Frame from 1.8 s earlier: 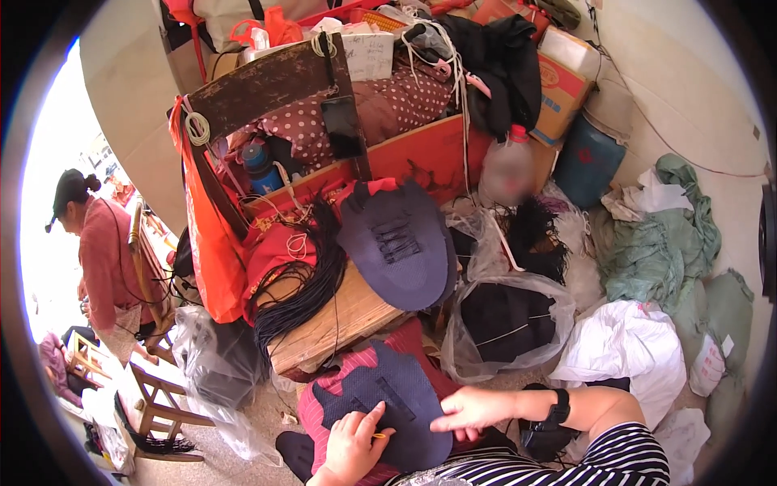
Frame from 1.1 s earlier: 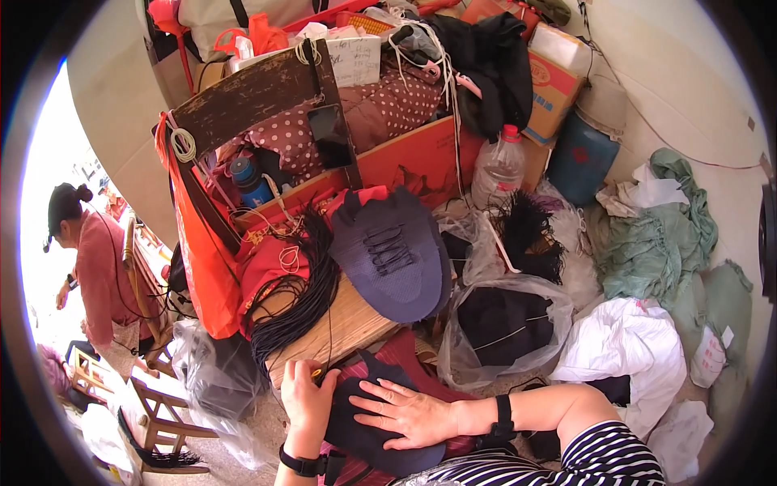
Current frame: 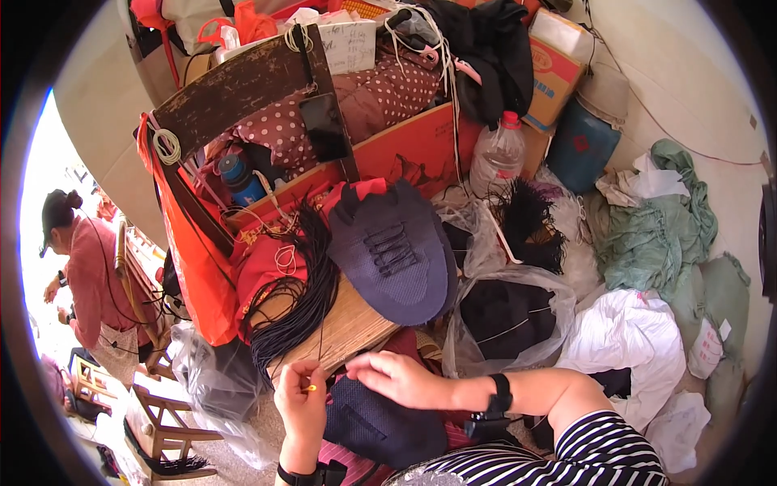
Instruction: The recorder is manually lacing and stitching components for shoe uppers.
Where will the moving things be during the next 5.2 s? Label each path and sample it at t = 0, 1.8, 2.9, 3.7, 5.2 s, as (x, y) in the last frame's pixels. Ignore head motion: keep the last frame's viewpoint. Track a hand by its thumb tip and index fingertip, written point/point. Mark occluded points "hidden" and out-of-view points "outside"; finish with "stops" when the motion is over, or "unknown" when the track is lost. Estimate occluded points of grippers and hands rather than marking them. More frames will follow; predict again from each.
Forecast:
yellow lacing needle: (311, 388) (309, 366) (380, 475) (373, 442) (390, 454)
black shoelace: (321, 343) (335, 340) (299, 371) (332, 348) (333, 347)
left hand: (318, 370)/(315, 369) (324, 360)/(326, 347) (400, 467)/(387, 465) (393, 442)/(384, 436) (411, 455)/(399, 448)
right hand: (358, 381)/(350, 368) (334, 321)/(339, 339) (325, 271)/(332, 261) (431, 281)/(440, 268) (426, 262)/(445, 242)

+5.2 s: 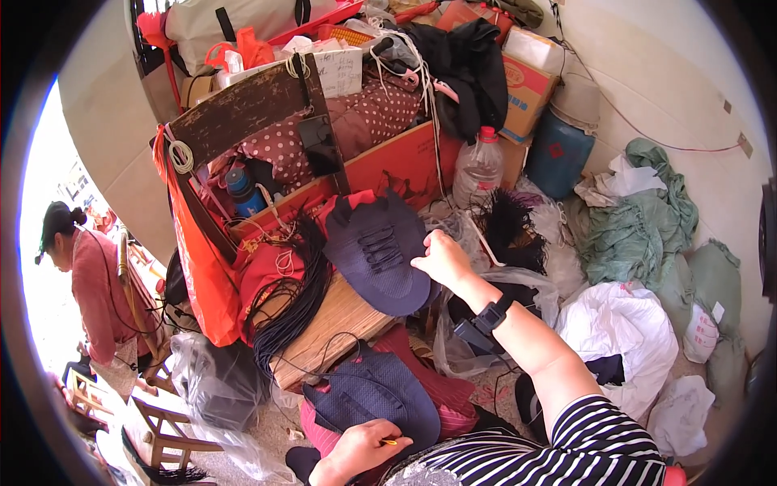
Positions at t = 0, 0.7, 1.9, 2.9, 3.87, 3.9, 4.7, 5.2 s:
laced navy shoe upper: (380, 252) (382, 252) (388, 380) (368, 387) (372, 388) (371, 388) (364, 387) (401, 411)
yellow lacing needle: (390, 442) (359, 422) hidden (308, 401) (310, 400) (309, 400) (304, 401) (354, 409)
left hand: (410, 442)/(398, 437) (378, 414)/(371, 417) (357, 406)/(286, 365) (319, 394)/(330, 381) (325, 389)/(333, 381) (324, 390)/(333, 382) (319, 394)/(326, 382) (370, 404)/(382, 397)
right hand: (413, 264)/(429, 245) (414, 257)/(426, 248) (364, 351)/(357, 342) (382, 352)/(366, 349) (384, 354)/(368, 352) (384, 354)/(368, 352) (381, 356)/(363, 352) (406, 403)/(391, 383)

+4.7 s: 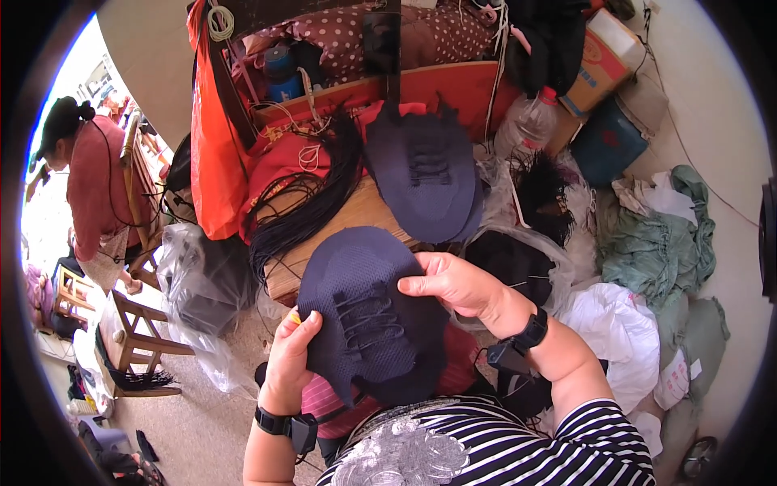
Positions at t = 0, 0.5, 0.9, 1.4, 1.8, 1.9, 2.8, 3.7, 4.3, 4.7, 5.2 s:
laced navy shoe upper: (369, 316) (410, 356) (427, 143) (424, 162) (418, 161) (414, 156) (419, 150) stops
yellow lacing needle: (296, 318) (354, 341) (309, 330) (311, 348) (317, 351) (312, 349) (327, 343) (319, 360) (328, 333) (345, 320) (351, 315)
black shoelace: hidden (350, 254) (346, 254) (342, 252) (345, 257) (345, 258) (348, 265) (347, 391) (349, 374) (346, 343) (351, 338)
left hand: (315, 313)/(326, 301) (375, 339)/(389, 332) (320, 323)/(337, 321) (330, 341)/(342, 338) (333, 346)/(345, 342) (330, 344)/(341, 342) (339, 333)/(349, 319) (331, 346)/(355, 349) (328, 329)/(344, 320) (342, 330)/(354, 323) (347, 326)/(350, 317)
right hand: (401, 284)/(379, 275) (419, 348)/(407, 319) (473, 163)/(464, 159) (445, 208)/(473, 166) (428, 230)/(433, 166) (431, 222)/(434, 159) (397, 361)/(403, 353) (316, 151)/(311, 130) (359, 307)/(347, 298) (355, 324)/(354, 321) (356, 321)/(356, 314)

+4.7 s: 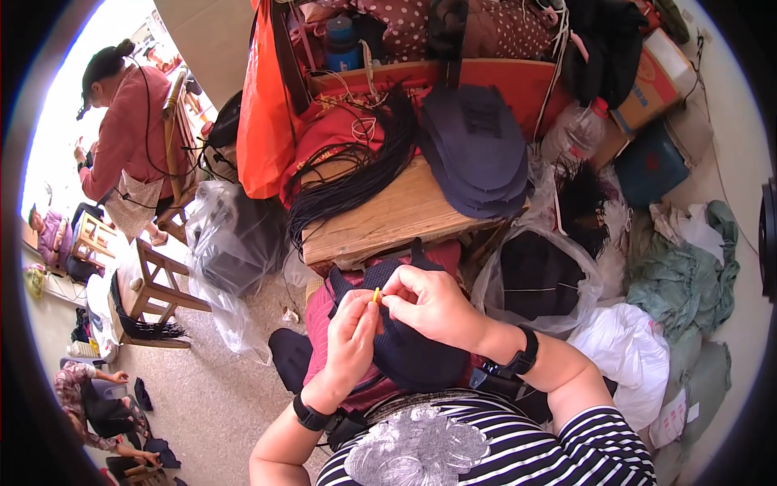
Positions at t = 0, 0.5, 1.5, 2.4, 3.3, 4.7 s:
yellow lacing needle: (376, 295) (384, 291) (382, 288) (371, 283) (405, 319) (400, 302)
black shoelace: (374, 318) (381, 314) (382, 317) (372, 308) (399, 334) hidden
left hand: (372, 305)/(384, 299) (378, 302)/(382, 293) (380, 300)/(388, 291) (368, 298)/(375, 283) (401, 327)/(410, 323) (391, 324)/(377, 325)
right hand: (386, 300)/(386, 298) (389, 297)/(390, 291) (388, 289)/(394, 286) (375, 277)/(367, 273) (415, 323)/(410, 315) (400, 268)/(418, 275)

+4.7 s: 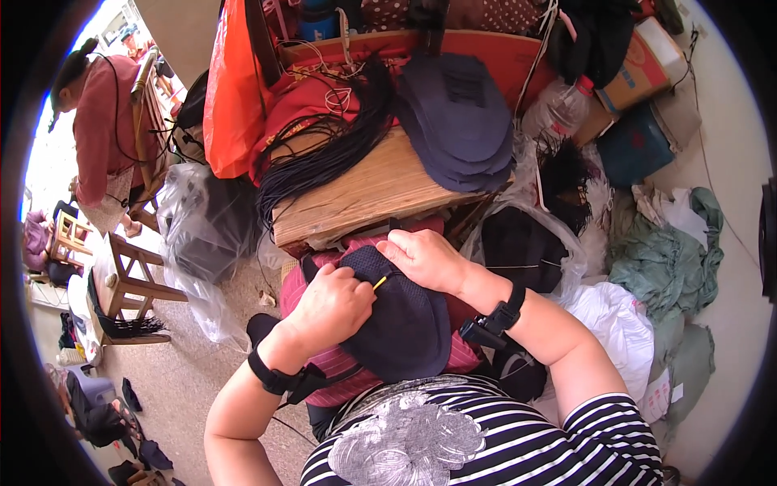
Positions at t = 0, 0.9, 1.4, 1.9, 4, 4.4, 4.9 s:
navy mesh shoe upper: (393, 313) (381, 307) stops
yellow lacing needle: (380, 283) (381, 279) (368, 278) (356, 285) hidden hidden hidden
black shoelace: hidden hidden hidden hidden (350, 308) (328, 322) (316, 325)
left hand: (371, 307)/(356, 308) (357, 323)/(346, 298) (356, 325)/(340, 295) (340, 305)/(333, 298) (308, 336)/(296, 340) (257, 348)/(253, 358) (227, 352)/(227, 365)
right hand: (379, 246)/(398, 253) (406, 279)/(406, 273) (389, 275)/(384, 272) (357, 268)/(355, 264) (391, 258)/(377, 238) (405, 276)/(391, 262) (400, 291)/(397, 268)

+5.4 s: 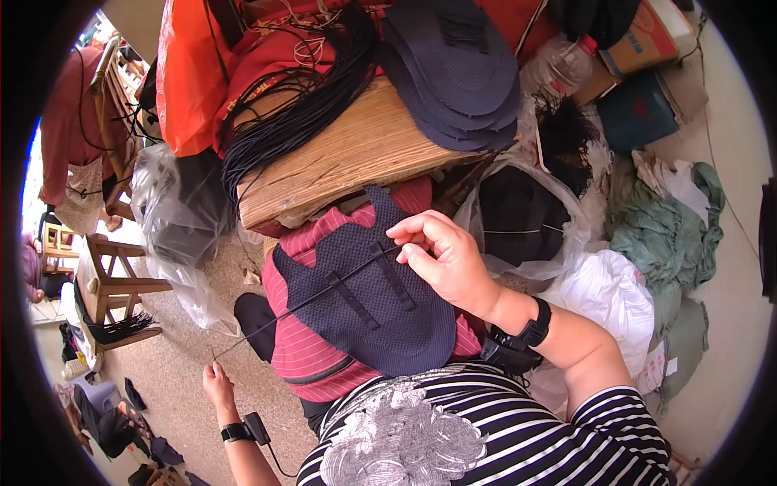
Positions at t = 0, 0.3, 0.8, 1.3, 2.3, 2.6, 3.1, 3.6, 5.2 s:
yellow lacing needle: hidden hidden hidden hidden (323, 252) (327, 249) (325, 242) (324, 239) (597, 121)
black shoelace: (303, 304) (297, 307) (291, 317) (294, 310) (323, 226) (325, 211) (319, 203) (318, 206) (449, 232)
left hand: (211, 363)/(216, 376) (216, 367)/(218, 378) (226, 379)/(225, 386) (234, 337)/(237, 341) (354, 273)/(349, 266) (354, 271)/(349, 264) (350, 270)/(346, 266) (352, 268)/(355, 255) (328, 301)/(323, 297)
right hand: (401, 245)/(394, 234) (394, 245)/(392, 232) (385, 256)/(383, 240) (368, 273)/(369, 257) (390, 258)/(388, 244) (393, 263)/(393, 238) (388, 269)/(386, 242) (385, 267)/(383, 242) (600, 145)/(592, 137)

